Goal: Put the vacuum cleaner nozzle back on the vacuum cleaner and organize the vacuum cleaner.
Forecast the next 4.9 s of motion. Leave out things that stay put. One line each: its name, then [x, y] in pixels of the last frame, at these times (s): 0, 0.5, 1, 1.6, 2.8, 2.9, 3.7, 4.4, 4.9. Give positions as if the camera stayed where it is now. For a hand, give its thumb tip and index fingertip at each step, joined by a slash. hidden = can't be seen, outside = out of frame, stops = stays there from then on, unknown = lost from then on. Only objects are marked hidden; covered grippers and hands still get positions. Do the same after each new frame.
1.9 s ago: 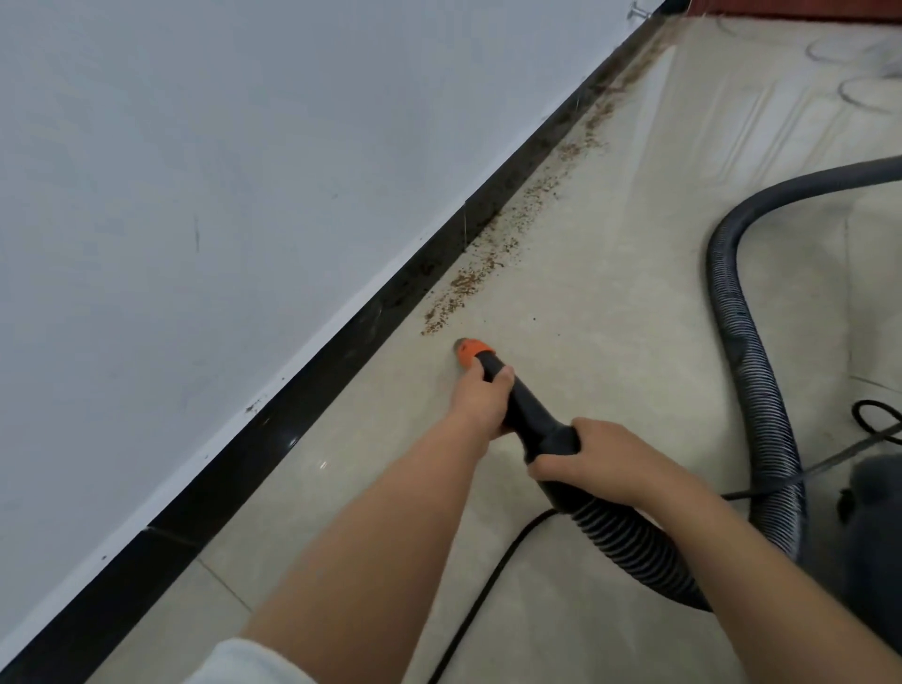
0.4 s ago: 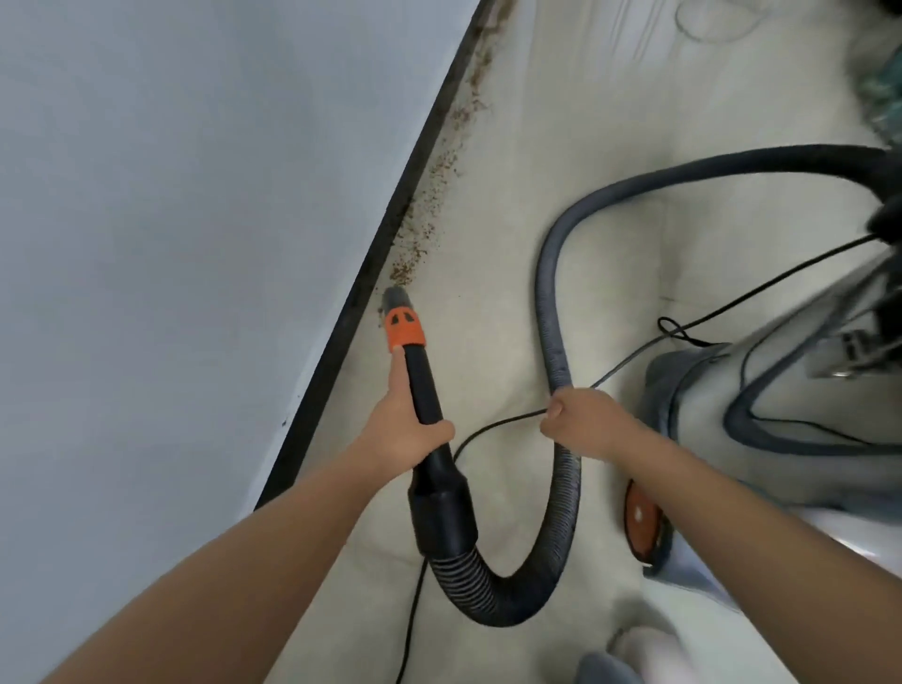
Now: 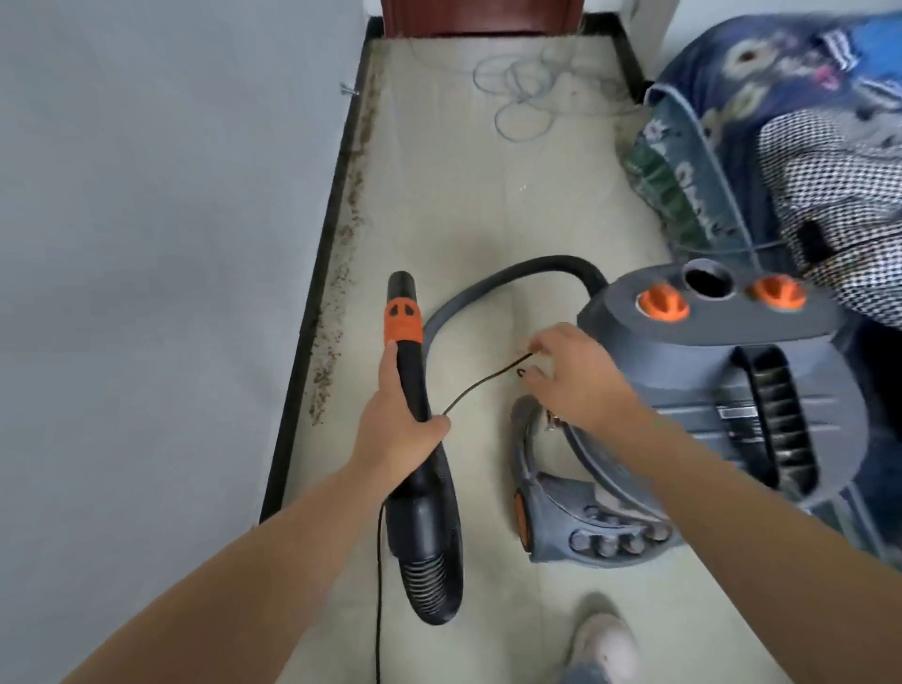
black and orange vacuum nozzle with hose: [413, 388] [650, 291] [679, 287] [678, 296] [635, 242] [635, 228] [693, 170] [675, 168] [629, 166]
gray canister vacuum cleaner: [712, 409] [712, 409] [712, 409] [712, 409] [666, 365] [670, 352] [737, 285] stops
left hand: [442, 409]/[395, 333] [677, 321]/[650, 238] [702, 298]/[673, 239] [699, 293]/[669, 242] [652, 250]/[632, 196] [651, 235]/[633, 184] [712, 177]/[685, 133] [691, 177]/[661, 136] [648, 169]/[597, 138]
right hand: [527, 356]/[527, 335] [801, 318]/[793, 298] [762, 284]/[781, 285] [761, 275]/[771, 283] [719, 323]/[739, 276] [724, 309]/[740, 257] [799, 221]/[799, 197] [820, 144]/[822, 156] [810, 141]/[822, 152]

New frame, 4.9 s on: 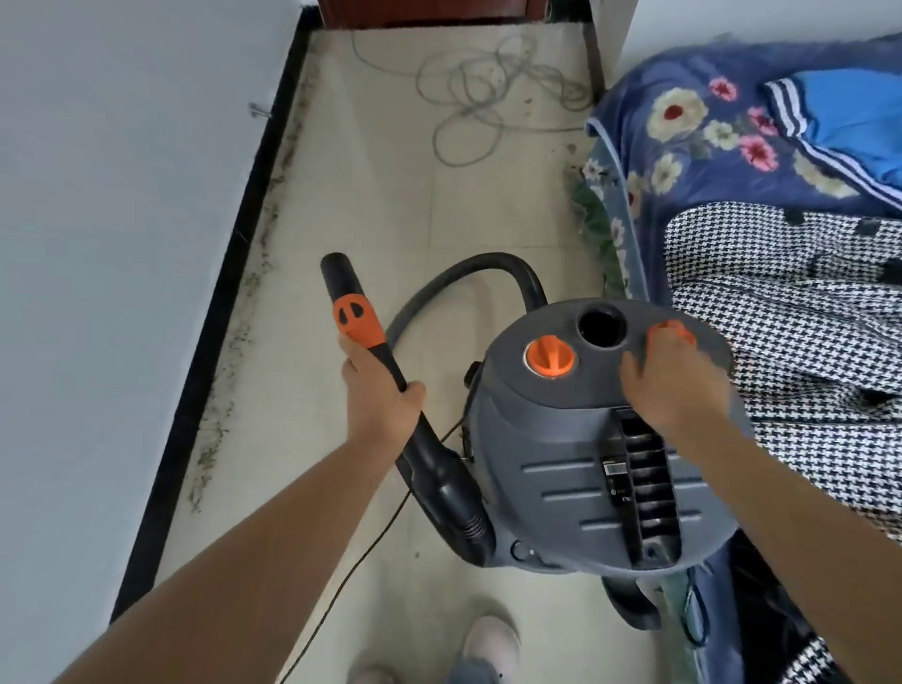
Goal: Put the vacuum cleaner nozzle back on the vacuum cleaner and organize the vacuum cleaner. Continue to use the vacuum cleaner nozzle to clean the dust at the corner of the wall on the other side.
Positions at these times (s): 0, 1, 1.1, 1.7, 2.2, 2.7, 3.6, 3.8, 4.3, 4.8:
black and orange vacuum nozzle with hose: [390, 374] [223, 448] [246, 449] [360, 570] [459, 596] [433, 505] [345, 404] [343, 409] [307, 398] [223, 378]
black power cord: [378, 539] [378, 539] [378, 539] [378, 539] [375, 558] [370, 521] stops
left hand: [412, 381]/[353, 332] [225, 436]/[180, 412] [243, 443]/[222, 425] [291, 534]/[292, 521] [365, 564]/[363, 555] [358, 510]/[361, 508] [302, 377]/[308, 391] [335, 368]/[329, 371] [291, 361]/[289, 371] [208, 349]/[203, 363]
right hand: [634, 344]/[657, 351] [315, 573]/[311, 503] [324, 577]/[324, 514] [369, 653]/[379, 637] [446, 662]/[454, 666] [433, 541]/[445, 526] [347, 452]/[354, 435] [353, 456]/[360, 441] [328, 434]/[343, 420] [245, 436]/[262, 390]

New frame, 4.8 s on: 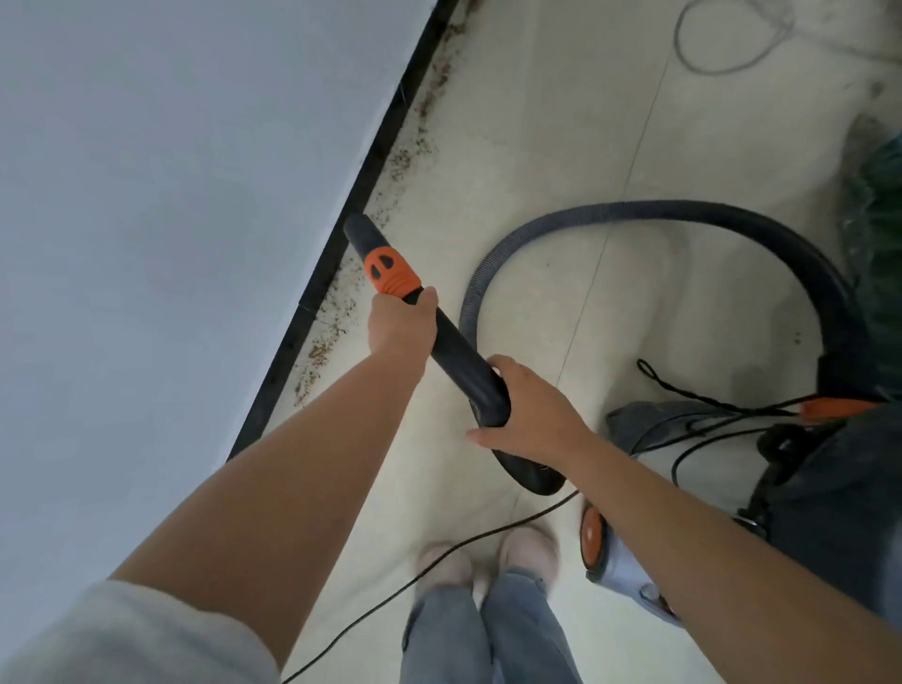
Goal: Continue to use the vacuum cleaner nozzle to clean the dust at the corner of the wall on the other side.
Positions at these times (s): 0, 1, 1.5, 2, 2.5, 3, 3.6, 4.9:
black and orange vacuum nozzle with hose: [438, 333] [227, 180] [151, 177] [182, 205] [212, 356] [318, 301] [395, 312] [393, 393]
left hand: [427, 285]/[410, 299] [218, 143]/[214, 164] [167, 159]/[164, 174] [203, 199]/[187, 218] [264, 380]/[248, 400] [379, 276]/[378, 311] [448, 264]/[453, 301] [406, 375]/[410, 390]
right hand: [461, 428]/[480, 362] [260, 300]/[276, 242] [282, 127]/[289, 143] [154, 147]/[186, 169] [166, 313]/[193, 310] [289, 319]/[291, 321] [374, 345]/[368, 346] [377, 412]/[375, 404]

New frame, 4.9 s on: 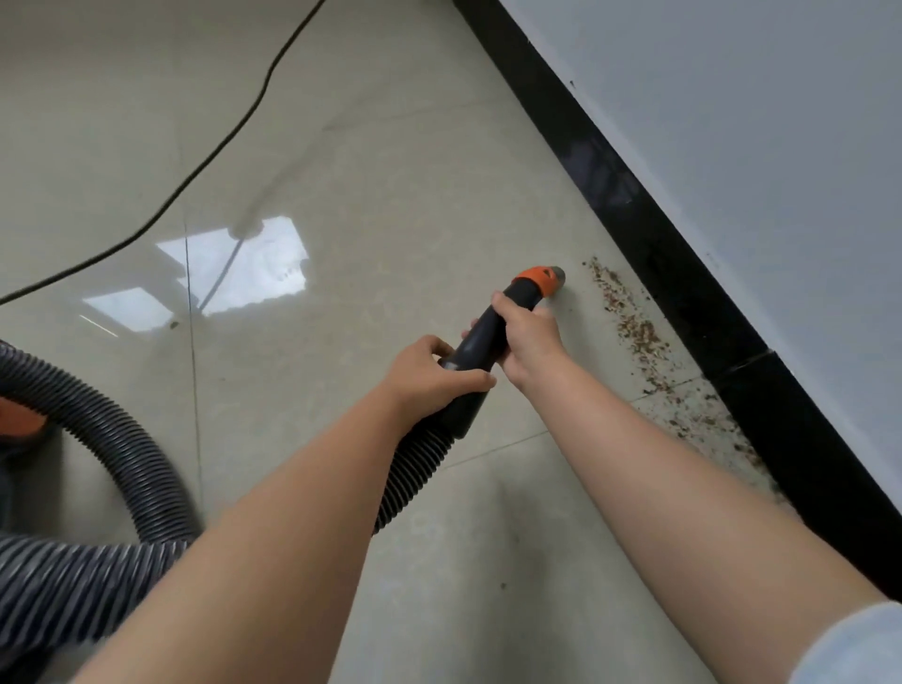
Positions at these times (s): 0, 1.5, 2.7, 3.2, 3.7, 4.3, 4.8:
black and orange vacuum nozzle with hose: [488, 336] [544, 271] [568, 304] [591, 342] [605, 363] [563, 291] [540, 252]
left hand: [493, 375]/[464, 360] [511, 347]/[500, 303] [527, 375]/[522, 326] [543, 415]/[539, 360] [551, 443]/[545, 389] [530, 365]/[516, 320] [516, 324]/[500, 280]
right hand: [485, 296]/[498, 302] [544, 243]/[550, 262] [577, 271]/[580, 292] [604, 308]/[608, 327] [615, 325]/[621, 340] [561, 269]/[569, 275] [539, 242]/[532, 247]

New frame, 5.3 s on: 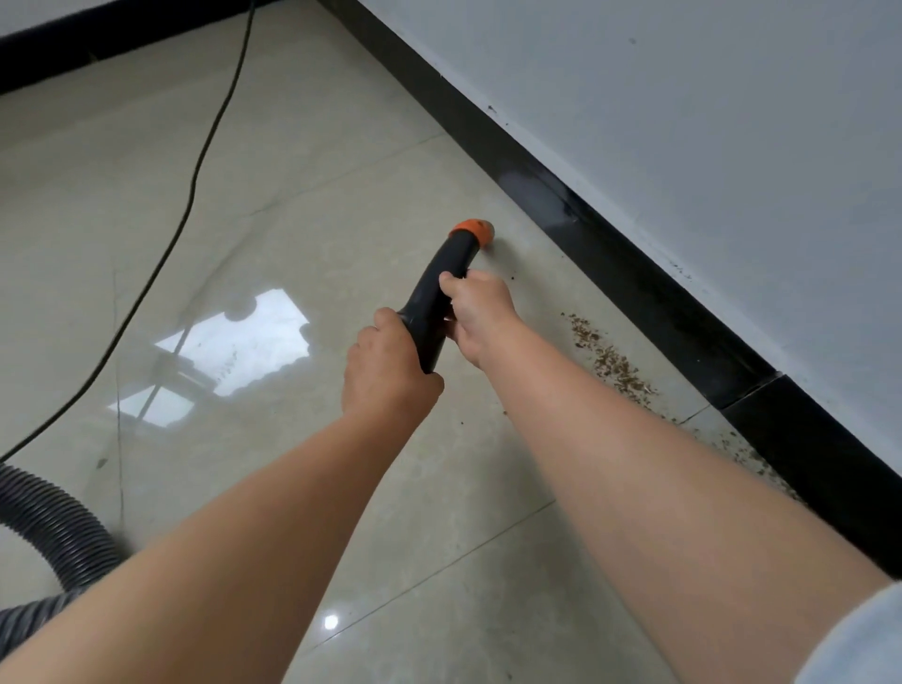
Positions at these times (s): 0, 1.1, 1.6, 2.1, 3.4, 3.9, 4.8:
black and orange vacuum nozzle with hose: [438, 285] [432, 323] [390, 326] [368, 434] [435, 460] [501, 371] [462, 445]
left hand: [425, 375]/[399, 326] [410, 423]/[384, 375] [363, 444]/[326, 398] [312, 544]/[280, 488] [396, 589]/[362, 531] [476, 491]/[447, 435] [403, 591]/[377, 526]
right hand: [435, 279]/[433, 282] [431, 317]/[447, 311] [393, 316]/[404, 313] [353, 414]/[391, 408] [417, 442]/[440, 426] [485, 354]/[519, 347] [445, 439]/[458, 423]

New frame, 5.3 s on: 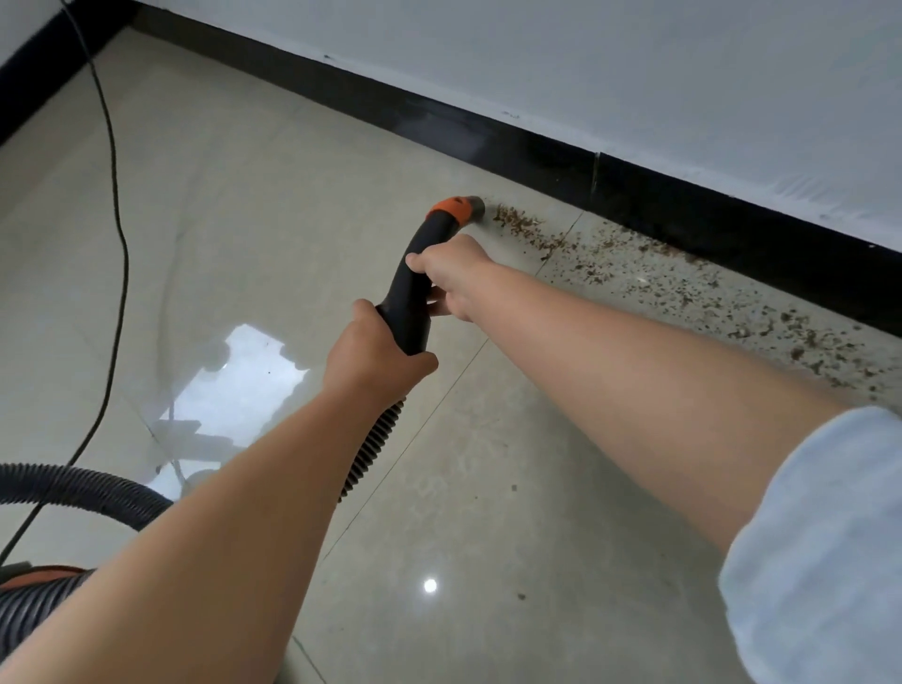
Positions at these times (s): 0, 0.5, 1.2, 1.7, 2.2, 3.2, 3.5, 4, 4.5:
black and orange vacuum nozzle with hose: [419, 264] [426, 241] [432, 302] [449, 245] [436, 335] [466, 284] [442, 312] [440, 330] [471, 273]
left hand: [425, 356]/[382, 327] [433, 329]/[394, 298] [430, 410]/[394, 377] [453, 345]/[416, 315] [428, 450]/[391, 421] [460, 387]/[425, 358] [432, 422]/[397, 388] [417, 439]/[386, 400] [463, 379]/[429, 342]
right hand: [408, 265]/[414, 263] [416, 239]/[426, 235] [423, 312]/[431, 298] [439, 256]/[443, 253] [423, 356]/[431, 338] [454, 290]/[465, 286] [429, 321]/[446, 308] [431, 314]/[449, 313] [455, 257]/[476, 264]

